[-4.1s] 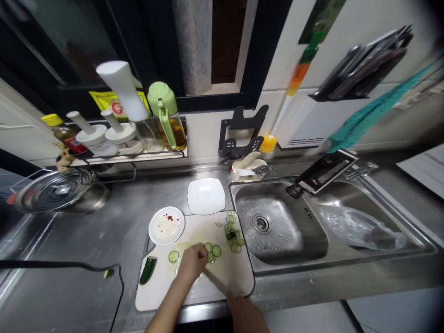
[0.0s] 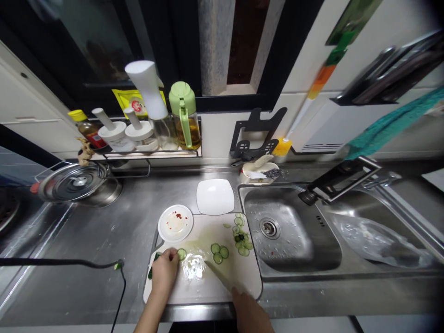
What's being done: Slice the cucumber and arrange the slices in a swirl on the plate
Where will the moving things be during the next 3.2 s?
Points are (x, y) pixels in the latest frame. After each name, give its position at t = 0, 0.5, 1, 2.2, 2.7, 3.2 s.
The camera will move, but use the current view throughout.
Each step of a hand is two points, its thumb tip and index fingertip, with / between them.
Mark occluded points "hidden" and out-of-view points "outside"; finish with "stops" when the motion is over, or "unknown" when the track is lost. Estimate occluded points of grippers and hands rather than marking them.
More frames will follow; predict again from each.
cucumber slice: (218, 258) (218, 258) (219, 259) (201, 255) stops
left hand: (175, 253)/(177, 255) (208, 256)/(212, 255) (214, 257)/(219, 256) (194, 254)/(198, 256) (194, 254)/(198, 256) (192, 253)/(195, 257)

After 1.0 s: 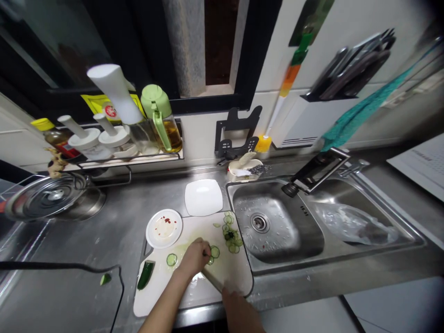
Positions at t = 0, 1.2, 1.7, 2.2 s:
cucumber slice: (210, 259) (191, 257) stops
left hand: (204, 257)/(209, 256) (184, 257)/(189, 258) (185, 257)/(189, 259) (182, 256)/(186, 260)

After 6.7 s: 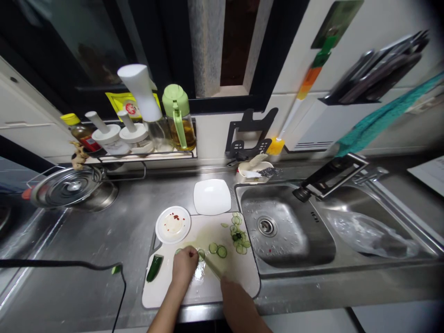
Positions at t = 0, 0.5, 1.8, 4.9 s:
cucumber slice: (201, 254) (185, 256) (181, 255) hidden
cucumber slice: (213, 248) (213, 248) (215, 250) (179, 254)
left hand: (194, 253)/(198, 258) (180, 255)/(182, 259) (213, 253)/(215, 255) (175, 254)/(176, 253)

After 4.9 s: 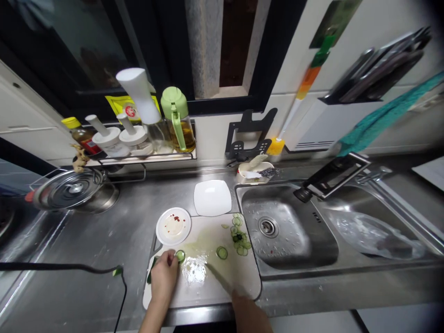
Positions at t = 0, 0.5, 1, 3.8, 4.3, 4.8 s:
cucumber slice: (222, 253) (222, 253) (223, 254) (191, 255) (180, 255) (180, 256)
left hand: (175, 255)/(176, 254) (216, 255)/(219, 254) (217, 255)/(221, 253) (187, 256)/(190, 262) (175, 256)/(175, 252) (214, 253)/(216, 251)

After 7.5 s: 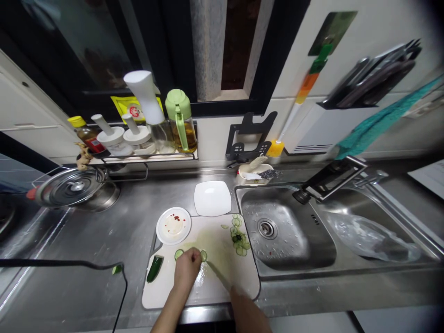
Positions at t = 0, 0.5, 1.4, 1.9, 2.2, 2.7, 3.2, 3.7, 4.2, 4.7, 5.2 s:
kitchen knife: (220, 277) (221, 278) (247, 255) (249, 257) (247, 258) (245, 244) stops
white square plate: (212, 198) (212, 198) (212, 198) (212, 198) (212, 198) (212, 198) (213, 197) (215, 205) (216, 255) stops
cucumber slice: (203, 255) (180, 255) stops
left hand: (197, 254)/(200, 260) (174, 256)/(177, 259) (174, 258)/(176, 256) (176, 259)/(178, 257) (177, 259)/(180, 257) (188, 223)/(188, 219) (198, 207)/(197, 205) (198, 214)/(196, 211) (195, 267)/(195, 256) (194, 269)/(195, 259) (182, 252)/(185, 251)
right hand: (225, 299)/(227, 288) (244, 311)/(230, 289) (252, 299)/(243, 270) (249, 291)/(242, 266) (246, 286)/(240, 264) (237, 243)/(237, 236) (229, 201)/(230, 201) (238, 208)/(233, 211) (244, 257)/(240, 255) (244, 260)/(239, 259) (241, 261)/(238, 260)

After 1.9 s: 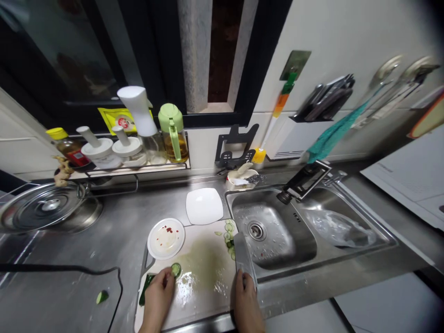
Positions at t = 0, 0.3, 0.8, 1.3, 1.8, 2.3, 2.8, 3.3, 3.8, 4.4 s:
kitchen knife: (243, 260) (242, 261) (240, 247) stops
white square plate: (205, 205) (205, 205) (205, 205) (205, 204) (208, 212) (212, 263) stops
left hand: (170, 274)/(173, 271) (172, 274)/(174, 271) (181, 233)/(181, 229) (190, 215)/(189, 214) (191, 222)/(189, 220) (191, 279)/(190, 267) (190, 282)/(191, 270) (177, 265)/(180, 264) (167, 241)/(170, 244) (168, 271)/(171, 273)
right hand: (246, 294)/(237, 270) (242, 289)/(235, 269) (231, 248)/(231, 240) (220, 206)/(221, 207) (230, 213)/(225, 216) (239, 260)/(235, 260) (239, 264)/(234, 264) (236, 265)/(233, 265) (235, 264)/(233, 265) (227, 264)/(223, 254)

